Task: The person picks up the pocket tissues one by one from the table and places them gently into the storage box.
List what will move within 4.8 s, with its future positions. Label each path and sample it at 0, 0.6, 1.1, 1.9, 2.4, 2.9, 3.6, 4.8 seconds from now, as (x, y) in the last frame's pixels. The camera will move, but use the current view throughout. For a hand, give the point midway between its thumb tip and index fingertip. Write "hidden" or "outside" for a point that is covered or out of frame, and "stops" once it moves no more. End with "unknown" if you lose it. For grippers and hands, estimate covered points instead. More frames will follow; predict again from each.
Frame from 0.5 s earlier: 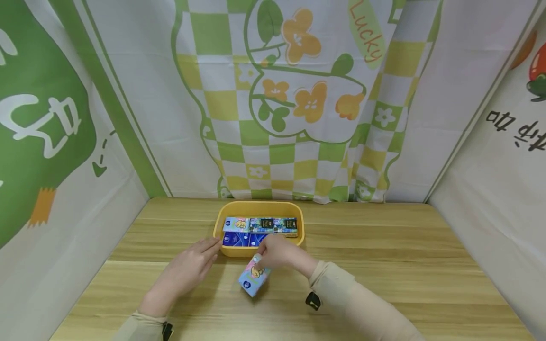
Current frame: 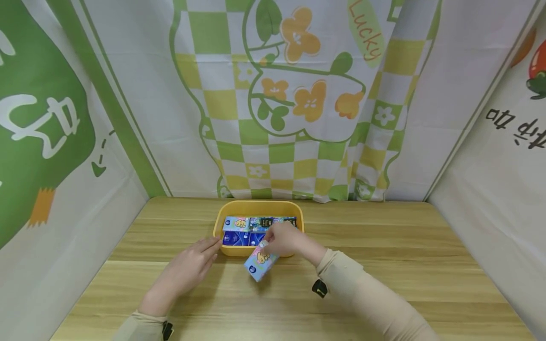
light blue pocket tissue pack: (261, 260) (266, 245) (272, 238) (278, 229) (285, 229) (286, 232) (287, 235) (288, 237)
right hand: (257, 247) (262, 233) (268, 226) (276, 220) (284, 221) (283, 225) stops

